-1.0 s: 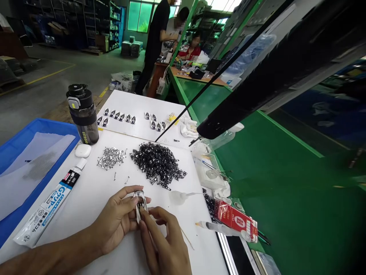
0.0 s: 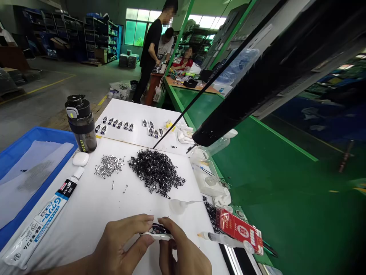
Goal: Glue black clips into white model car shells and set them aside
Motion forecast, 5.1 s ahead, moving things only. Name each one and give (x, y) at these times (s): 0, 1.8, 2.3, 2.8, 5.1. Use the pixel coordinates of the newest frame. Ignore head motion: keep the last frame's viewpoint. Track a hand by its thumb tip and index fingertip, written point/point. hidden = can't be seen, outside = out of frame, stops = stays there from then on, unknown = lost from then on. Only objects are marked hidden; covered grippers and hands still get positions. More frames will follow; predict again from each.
small black clip: (159, 228) (151, 224) (153, 224) (157, 233) hidden
left hand: (149, 234)/(156, 226) (152, 219)/(144, 224) (148, 220)/(148, 224) (151, 238)/(156, 239) unknown

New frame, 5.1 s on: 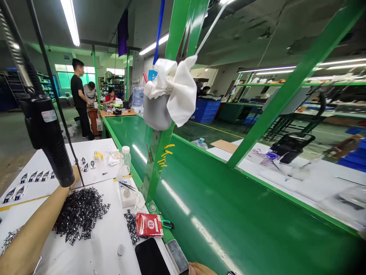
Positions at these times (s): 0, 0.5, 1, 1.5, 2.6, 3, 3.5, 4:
white model car shell: hidden (45, 174) outside outside outside outside outside outside
small silver pin part: (38, 255) (38, 255) (38, 255) hidden outside outside outside outside

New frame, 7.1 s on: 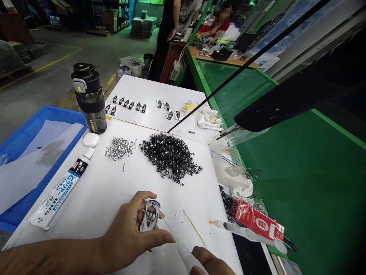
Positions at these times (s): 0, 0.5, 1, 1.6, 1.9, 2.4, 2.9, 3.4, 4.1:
white model car shell: (150, 216) (149, 215) (149, 215) (151, 217) (156, 222) stops
translucent glue bottle with thin nozzle: hidden hidden (210, 212) (180, 196) stops
thin metal needle: hidden hidden hidden hidden hidden hidden (179, 222) (181, 219) (297, 163)
left hand: (177, 239)/(157, 199) (174, 233)/(156, 198) (168, 227)/(156, 200) (169, 224)/(160, 201) (174, 236)/(165, 204) (169, 232)/(165, 203) (170, 233)/(167, 205) stops

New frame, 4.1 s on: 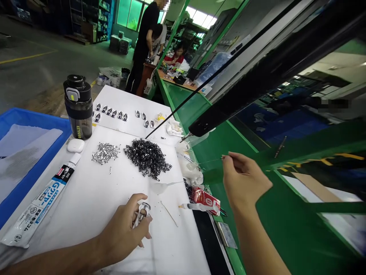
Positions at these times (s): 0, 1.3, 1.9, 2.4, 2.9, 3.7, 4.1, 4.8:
clear syringe with orange tip: (198, 207) (220, 205) (183, 211) (180, 214) (182, 219) (191, 195) (196, 220) (185, 216)
left hand: (153, 218)/(149, 201) (142, 200)/(148, 196) (141, 201)/(149, 196) (142, 202)/(153, 196) (142, 203)/(151, 196) (142, 201)/(149, 194) (149, 200)/(151, 195) (151, 201)/(152, 193)
right hand: (224, 154)/(228, 156) (214, 196)/(208, 196) (208, 196)/(176, 208) (203, 201)/(174, 214) (202, 205)/(174, 217) (218, 188)/(196, 197) (219, 201)/(194, 220) (199, 195)/(181, 216)

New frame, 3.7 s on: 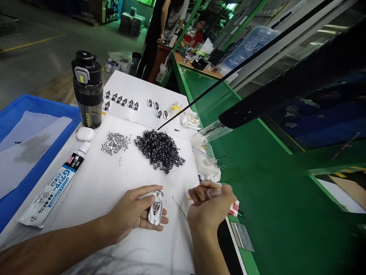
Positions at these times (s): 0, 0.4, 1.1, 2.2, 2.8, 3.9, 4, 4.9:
white model car shell: (156, 208) (157, 209) (158, 209) (157, 208) (157, 210) (156, 193) stops
clear syringe with orange tip: (212, 194) (220, 225) (203, 217) hidden (215, 199) stops
wooden toothpick: (180, 209) (180, 209) (180, 209) (180, 209) (180, 209) hidden hidden (171, 198)
left hand: (153, 195)/(161, 188) (162, 196)/(163, 189) (165, 197)/(165, 188) (156, 196)/(162, 189) (158, 196)/(162, 189) (160, 185)/(153, 173) (162, 185)/(153, 173) (157, 181)/(146, 172)
right hand: (252, 191)/(218, 197) (262, 209)/(221, 226) (229, 198)/(201, 218) unknown

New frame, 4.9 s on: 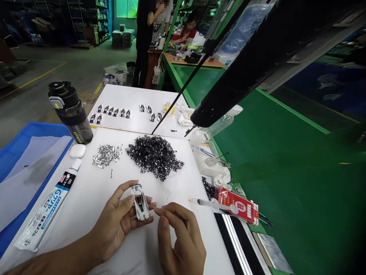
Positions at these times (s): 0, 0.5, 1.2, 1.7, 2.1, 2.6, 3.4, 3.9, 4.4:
white model car shell: (140, 202) (150, 211) (160, 229) (157, 229) (151, 217) (150, 216) (150, 215) (150, 215) (153, 218)
small black clip: (140, 203) (150, 208) (160, 225) (157, 225) (152, 213) (151, 212) (151, 212) (153, 214) (155, 216)
wooden toothpick: (158, 209) (165, 210) (177, 212) (177, 212) (177, 212) hidden hidden hidden hidden
left hand: (137, 192)/(135, 182) (146, 214)/(143, 205) (143, 230)/(155, 220) (142, 232)/(153, 225) (147, 213)/(147, 214) (147, 213)/(144, 213) (146, 209)/(146, 211) (148, 214)/(148, 202) (149, 215)/(148, 212)
right hand: (162, 217)/(155, 209) (157, 212)/(155, 204) (174, 223)/(173, 209) (172, 224)/(170, 214) (165, 218)/(163, 201) (164, 215)/(158, 197) (162, 217)/(155, 200) (158, 217)/(153, 200) (163, 218)/(160, 200)

